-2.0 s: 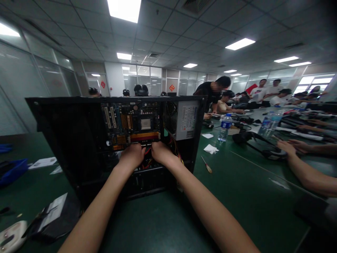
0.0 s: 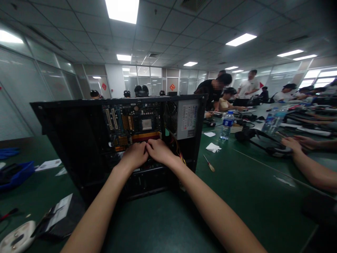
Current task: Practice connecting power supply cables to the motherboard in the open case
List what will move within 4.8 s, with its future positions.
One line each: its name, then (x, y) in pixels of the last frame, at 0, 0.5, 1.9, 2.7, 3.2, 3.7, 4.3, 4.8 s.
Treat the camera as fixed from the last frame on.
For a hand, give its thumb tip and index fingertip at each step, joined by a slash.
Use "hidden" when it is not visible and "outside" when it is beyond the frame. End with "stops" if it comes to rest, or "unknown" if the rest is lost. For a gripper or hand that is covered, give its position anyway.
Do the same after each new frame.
multicolored power cable bundle with black connector: (148, 157) (149, 159) (155, 161) (149, 147) (146, 154) (145, 146) (155, 142) (159, 137)
left hand: (146, 150)/(147, 152) (146, 153)/(148, 154) (154, 159)/(154, 163) (135, 126)/(134, 125) (146, 127)/(146, 131) (146, 123)/(147, 131) (146, 129)/(145, 123) (148, 127)/(142, 115)
right hand: (147, 145)/(148, 150) (147, 147)/(148, 151) (157, 167)/(155, 166) (159, 118)/(157, 134) (142, 134)/(141, 140) (137, 144)/(143, 144) (149, 123)/(157, 136) (157, 115)/(160, 128)

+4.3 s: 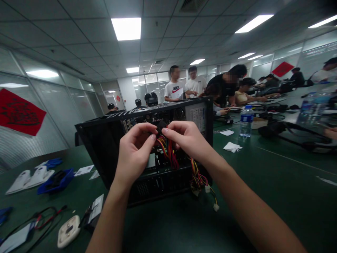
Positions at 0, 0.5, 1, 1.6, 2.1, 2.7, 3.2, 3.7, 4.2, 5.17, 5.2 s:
multicolored power cable bundle with black connector: (166, 146) (170, 142) (170, 138) (166, 142) (163, 142) (162, 143) (164, 145) (159, 151) (161, 158) stops
left hand: (158, 136)/(157, 131) (160, 135)/(154, 124) (160, 131)/(167, 136) (159, 132)/(166, 134) (155, 130)/(161, 132) (157, 129)/(161, 131) (166, 138)/(169, 131) (157, 145)/(157, 156) (158, 155)/(158, 161) (159, 154)/(158, 158) (159, 154)/(158, 157)
right hand: (160, 131)/(168, 141) (166, 124)/(170, 134) (167, 122)/(171, 134) (161, 127)/(166, 137) (160, 129)/(164, 137) (159, 128)/(166, 140) (157, 133)/(162, 142) (157, 138)/(162, 145) (161, 147)/(167, 154) (161, 150)/(164, 155) (161, 150)/(163, 155)

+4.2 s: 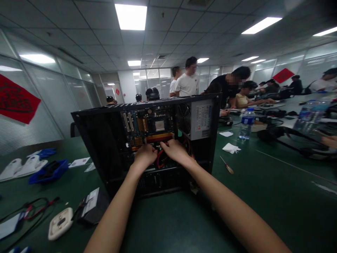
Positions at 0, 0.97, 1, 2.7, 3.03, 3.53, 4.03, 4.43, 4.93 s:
multicolored power cable bundle with black connector: (160, 154) (160, 155) (160, 155) (159, 156) (157, 155) (159, 153) (164, 153) (165, 154) (165, 157)
left hand: (157, 151)/(156, 157) (158, 150)/(157, 154) (158, 150)/(157, 153) (159, 149)/(156, 151) (159, 149)/(157, 151) (159, 148)/(158, 152) (158, 146)/(155, 150) (158, 146)/(156, 150) (161, 148)/(158, 148)
right hand: (161, 143)/(166, 150) (160, 146)/(163, 151) (160, 146)/(162, 151) (159, 146)/(160, 144) (161, 145)/(160, 144) (160, 144)/(161, 145) (170, 149)/(168, 149) (170, 149)/(168, 149) (164, 147)/(164, 151)

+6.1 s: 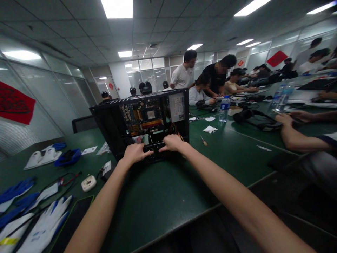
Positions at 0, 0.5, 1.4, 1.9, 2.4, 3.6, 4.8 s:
left hand: (152, 150)/(144, 149) (149, 155)/(144, 151) (148, 154)/(144, 150) (148, 154)/(144, 150) (148, 154)/(144, 151) (148, 155)/(144, 152) (143, 145)/(143, 149)
right hand: (159, 151)/(166, 144) (160, 151)/(168, 146) (159, 151)/(167, 145) (160, 151)/(167, 145) (160, 151)/(167, 145) (161, 151)/(166, 145) (154, 147)/(152, 149)

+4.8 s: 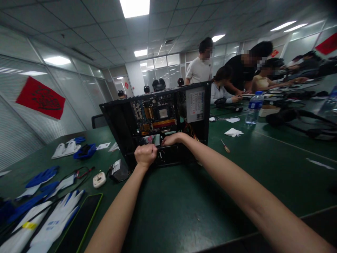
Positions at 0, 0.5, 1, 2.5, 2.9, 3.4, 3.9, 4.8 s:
multicolored power cable bundle with black connector: (190, 131) (193, 136) (195, 138) (166, 109) (170, 108) (167, 113) (167, 110) (163, 107)
left hand: (153, 146)/(152, 149) (152, 146)/(151, 150) (152, 146)/(151, 150) (163, 111)/(164, 110) (171, 110)/(167, 118) (170, 116)/(168, 124) (173, 117)/(171, 119) (158, 111)/(158, 109)
right hand: (165, 148)/(163, 150) (168, 148)/(169, 149) (168, 149)/(168, 149) (169, 89)/(170, 106) (176, 94)/(173, 113) (174, 102)/(173, 121) (177, 97)/(177, 117) (166, 93)/(164, 92)

